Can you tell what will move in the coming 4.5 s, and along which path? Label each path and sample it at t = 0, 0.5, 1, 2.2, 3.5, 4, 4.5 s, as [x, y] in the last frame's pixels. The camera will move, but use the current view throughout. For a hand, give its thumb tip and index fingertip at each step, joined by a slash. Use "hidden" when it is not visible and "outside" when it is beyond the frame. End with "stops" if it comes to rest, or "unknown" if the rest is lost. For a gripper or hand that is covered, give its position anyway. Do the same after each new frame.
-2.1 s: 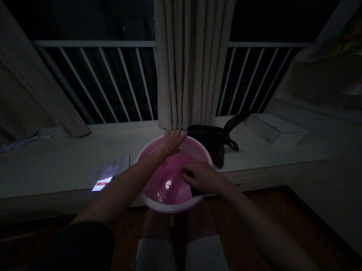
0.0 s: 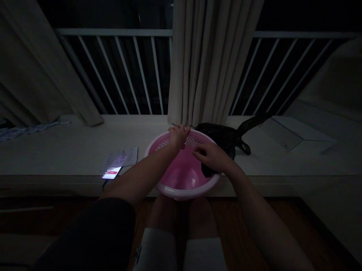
pink plastic colander basket: [183, 166] [184, 162] [184, 169] [187, 172] hidden hidden [187, 178]
left hand: [184, 147]/[187, 127] [185, 140]/[186, 129] [188, 138]/[187, 142] [191, 124]/[189, 141] unknown

